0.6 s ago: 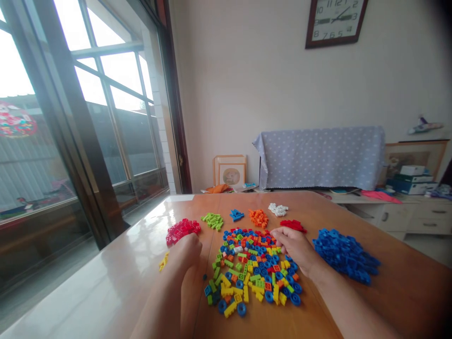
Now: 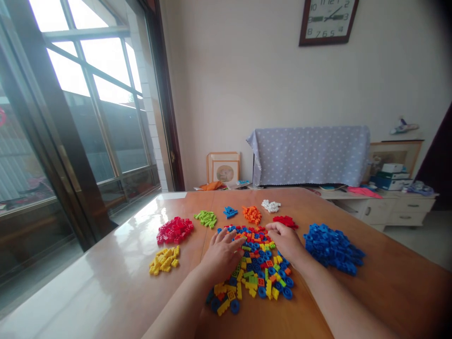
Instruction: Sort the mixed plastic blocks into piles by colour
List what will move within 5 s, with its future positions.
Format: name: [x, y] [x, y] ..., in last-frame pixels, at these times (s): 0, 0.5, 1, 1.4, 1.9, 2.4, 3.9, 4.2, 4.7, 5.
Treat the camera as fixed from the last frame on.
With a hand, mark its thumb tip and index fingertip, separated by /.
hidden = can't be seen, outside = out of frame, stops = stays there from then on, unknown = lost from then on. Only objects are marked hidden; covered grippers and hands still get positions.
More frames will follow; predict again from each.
left hand: [243, 252]/[246, 241] [250, 262]/[248, 246] [242, 249]/[242, 242] [239, 249]/[240, 248] [242, 251]/[241, 250] [241, 250]/[239, 250] [239, 252]/[239, 250] [241, 254]/[240, 250] stops
right hand: [270, 232]/[267, 228] [261, 239]/[256, 236] [247, 244]/[241, 231] [246, 252]/[240, 241] [252, 251]/[249, 249] [294, 241]/[289, 241] [286, 229]/[285, 226] [278, 239]/[275, 238] [276, 244]/[272, 245] [280, 248]/[275, 249]

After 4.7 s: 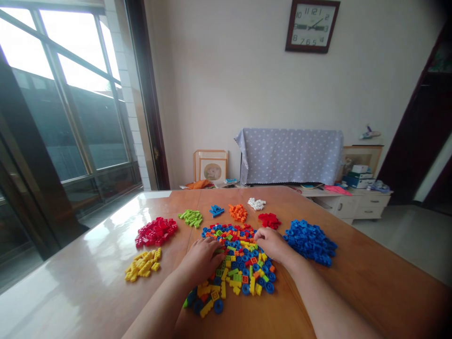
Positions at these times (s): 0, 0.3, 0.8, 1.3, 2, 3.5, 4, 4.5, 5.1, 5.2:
small red block: hidden hidden hidden hidden hidden hidden [247, 234] [265, 221] [268, 219] hidden
right hand: [260, 242]/[256, 243] [264, 245]/[260, 246] [263, 244]/[259, 244] [259, 246]/[255, 247] [260, 247]/[256, 247] [243, 248]/[243, 251] [249, 233]/[250, 236] [266, 220]/[269, 219] stops

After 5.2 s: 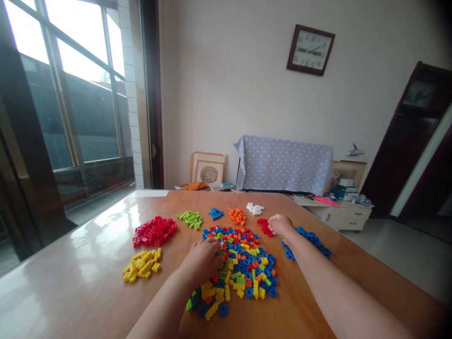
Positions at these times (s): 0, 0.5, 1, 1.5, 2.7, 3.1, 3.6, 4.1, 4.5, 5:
left hand: [222, 257]/[223, 254] [222, 257]/[221, 254] [213, 255]/[217, 251] [212, 254]/[217, 246] [215, 258]/[220, 252] [215, 259]/[220, 252] [216, 257]/[219, 249] [214, 257]/[216, 251] [214, 257]/[216, 252] [202, 251]/[206, 246]
right hand: [267, 223]/[268, 222] [270, 224]/[270, 221] [255, 229]/[253, 230] [240, 245]/[235, 242] [235, 243]/[231, 242] [229, 247]/[226, 247] [246, 219]/[246, 219] [240, 216]/[240, 215] [245, 214]/[244, 215] [250, 224]/[249, 224]

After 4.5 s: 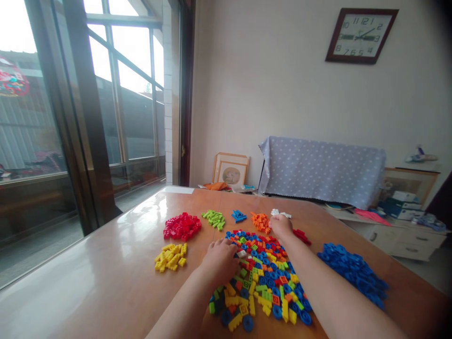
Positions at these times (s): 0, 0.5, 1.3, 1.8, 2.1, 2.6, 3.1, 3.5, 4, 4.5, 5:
small blue block: hidden hidden hidden hidden hidden [268, 258] [281, 251] [326, 251] hidden hidden hidden
left hand: [238, 262]/[240, 256] [226, 253]/[229, 248] [228, 252]/[227, 245] [226, 254]/[230, 253] [231, 248]/[232, 251] [270, 264]/[261, 273] [267, 257]/[256, 265] [261, 253]/[254, 260] [258, 247]/[253, 253] [257, 248]/[250, 253] [253, 248]/[249, 254]
right hand: [271, 221]/[270, 220] [279, 232]/[277, 233] [275, 257]/[278, 266] [272, 260]/[273, 268] [272, 261]/[275, 270] [267, 267]/[257, 254] [284, 255]/[276, 247] [325, 255]/[322, 249] [313, 243]/[308, 237] [309, 252]/[301, 248] [307, 253]/[302, 254]

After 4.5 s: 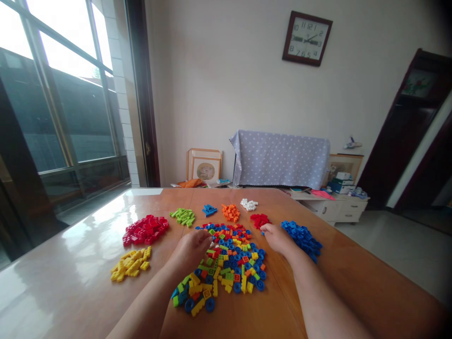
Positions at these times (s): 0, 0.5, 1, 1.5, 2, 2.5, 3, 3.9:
heap of mixed-colour blocks: [224, 264] [224, 264] [224, 264] [224, 264] [224, 264] [224, 264] [217, 267] [214, 265]
left hand: [216, 238]/[212, 244] [213, 239]/[211, 245] [214, 238]/[211, 245] [211, 240]/[212, 242] [209, 237]/[206, 242] [203, 239]/[202, 241] [216, 257]/[213, 244] [194, 237]/[198, 232]
right hand: [267, 233]/[261, 231] [265, 234]/[262, 236] [269, 220]/[267, 216] unknown

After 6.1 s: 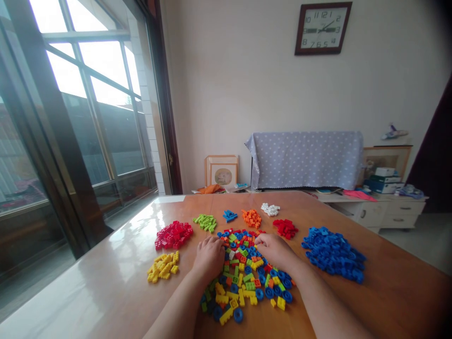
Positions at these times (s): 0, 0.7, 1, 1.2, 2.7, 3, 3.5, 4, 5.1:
left hand: [223, 247]/[225, 248] [219, 246]/[223, 245] [220, 246]/[223, 246] [218, 245]/[222, 247] [210, 258]/[209, 259] [210, 255]/[211, 256] [212, 251]/[214, 252] [227, 251]/[230, 250] [224, 248]/[227, 249]
right hand: [260, 246]/[257, 249] [270, 248]/[269, 252] [267, 248]/[263, 251] [264, 252]/[259, 252] [261, 251]/[261, 254] [266, 259]/[262, 259] [262, 269]/[260, 265] [253, 252]/[257, 259] [248, 256]/[246, 255]

